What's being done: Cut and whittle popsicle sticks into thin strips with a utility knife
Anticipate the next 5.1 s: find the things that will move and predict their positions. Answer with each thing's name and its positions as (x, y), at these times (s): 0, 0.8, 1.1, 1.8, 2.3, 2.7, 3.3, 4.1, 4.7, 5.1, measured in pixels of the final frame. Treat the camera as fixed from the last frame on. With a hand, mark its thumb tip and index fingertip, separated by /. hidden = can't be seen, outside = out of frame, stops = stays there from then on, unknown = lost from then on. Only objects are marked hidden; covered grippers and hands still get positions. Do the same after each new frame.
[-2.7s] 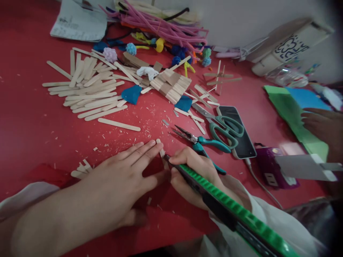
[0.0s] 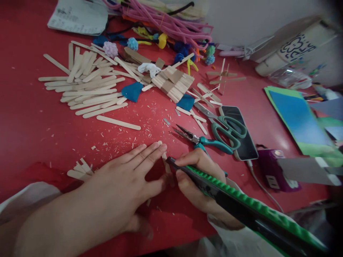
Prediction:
green and black utility knife: (238, 206) (241, 208) (240, 207) (237, 207) (231, 215) (246, 217) (238, 212) (231, 215) (231, 221) (231, 226)
left hand: (149, 227)/(167, 176) (148, 229)/(166, 176) (148, 227)/(167, 176) (147, 220)/(166, 176) (147, 225)/(162, 179) (148, 226)/(163, 178) (149, 228)/(161, 180) (150, 235)/(162, 176) (150, 234)/(170, 176) (149, 230)/(164, 177)
right hand: (179, 173)/(181, 172) (180, 171)/(180, 171) (179, 171)/(180, 171) (177, 171)/(180, 173) (178, 174)/(181, 176) (184, 178)/(185, 176) (181, 174)/(183, 173) (175, 174)/(179, 177) unknown

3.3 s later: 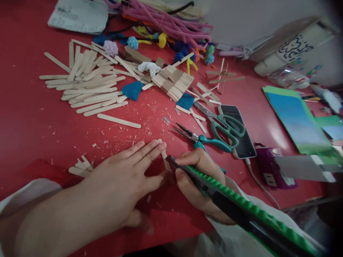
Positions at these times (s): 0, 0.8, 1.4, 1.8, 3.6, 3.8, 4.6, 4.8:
green and black utility knife: (236, 206) (228, 209) (229, 215) (229, 219) (229, 211) (228, 213) (245, 211) (244, 211)
left hand: (149, 224)/(161, 177) (150, 230)/(162, 174) (150, 229)/(169, 173) (149, 225)/(164, 174) (152, 220)/(166, 172) (148, 225)/(165, 171) (147, 232)/(175, 172) (146, 233)/(174, 172)

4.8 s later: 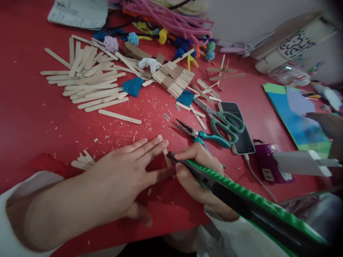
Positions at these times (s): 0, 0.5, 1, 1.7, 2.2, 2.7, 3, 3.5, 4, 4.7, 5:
green and black utility knife: (241, 200) (233, 201) (237, 200) (243, 199) (246, 202) (257, 213) (249, 204) (246, 203) (244, 203) (231, 208) (235, 207)
left hand: (147, 224)/(174, 167) (149, 225)/(171, 168) (148, 222)/(171, 168) (148, 223)/(168, 171) (153, 223)/(166, 172) (150, 221)/(172, 167) (149, 220)/(167, 170) (150, 219)/(168, 169) (148, 220)/(170, 169) (151, 221)/(168, 166) (156, 232)/(170, 165)

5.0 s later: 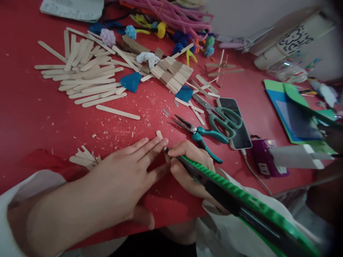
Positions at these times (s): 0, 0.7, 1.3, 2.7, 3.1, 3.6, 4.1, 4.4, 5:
green and black utility knife: (232, 198) (256, 202) (247, 198) (255, 213) (254, 199) (251, 198) (238, 203) (233, 203) (252, 198)
left hand: (156, 225)/(169, 161) (151, 219)/(171, 165) unknown
right hand: (175, 159)/(175, 163) (188, 164)/(187, 168) (180, 160)/(180, 165) (186, 165)/(184, 170) (179, 161)/(179, 167) (179, 161)/(178, 166) (176, 161)/(175, 165) (172, 161)/(173, 165) (183, 162)/(183, 170)

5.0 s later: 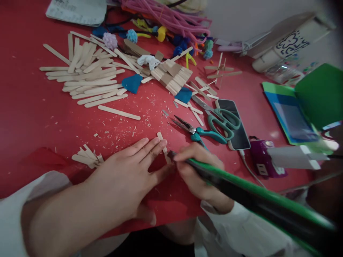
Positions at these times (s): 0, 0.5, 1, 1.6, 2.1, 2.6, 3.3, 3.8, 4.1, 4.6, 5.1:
green and black utility knife: (247, 194) (244, 193) (240, 196) (241, 198) (253, 189) (245, 192) (245, 192) (242, 193) (244, 192) (240, 196) (229, 200)
left hand: (155, 220)/(170, 161) (156, 221)/(169, 164) (156, 222)/(167, 162) (158, 227)/(169, 166) (156, 224)/(170, 163) (158, 225)/(170, 162) (157, 225)/(169, 161) (159, 223)/(169, 162) (156, 224)/(171, 162) stops
right hand: (182, 160)/(182, 168) (179, 159)/(178, 166) (176, 160)/(177, 166) (172, 157)/(173, 166) (187, 160)/(185, 165) (179, 161)/(176, 167) (179, 159)/(178, 165) (178, 160)/(177, 167) (179, 160)/(178, 165) (177, 161)/(177, 167) (170, 162)/(173, 170)

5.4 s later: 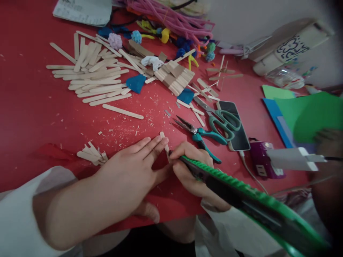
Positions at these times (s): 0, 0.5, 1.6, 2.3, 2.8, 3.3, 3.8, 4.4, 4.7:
green and black utility knife: (238, 196) (265, 202) (299, 179) (266, 180) (263, 176) (261, 184) (253, 183) (258, 175) (258, 175)
wooden popsicle stick: (168, 151) (171, 154) (171, 158) (170, 158) (170, 158) (166, 159) (163, 158) (166, 157) (166, 157)
left hand: (159, 221)/(170, 164) (155, 219)/(174, 167) (164, 167)/(164, 155) (160, 174)/(161, 173) (156, 178)/(160, 171) (170, 220)/(166, 179) (153, 224)/(166, 178) (155, 220)/(164, 181) (154, 222)/(163, 182)
right hand: (176, 158)/(175, 165) (186, 164)/(184, 173) (210, 151)/(213, 153) (189, 157)/(190, 154) (188, 155)/(190, 154) (186, 159)/(187, 156) (182, 163)/(184, 160) (185, 155)/(186, 153) (187, 155)/(187, 152)

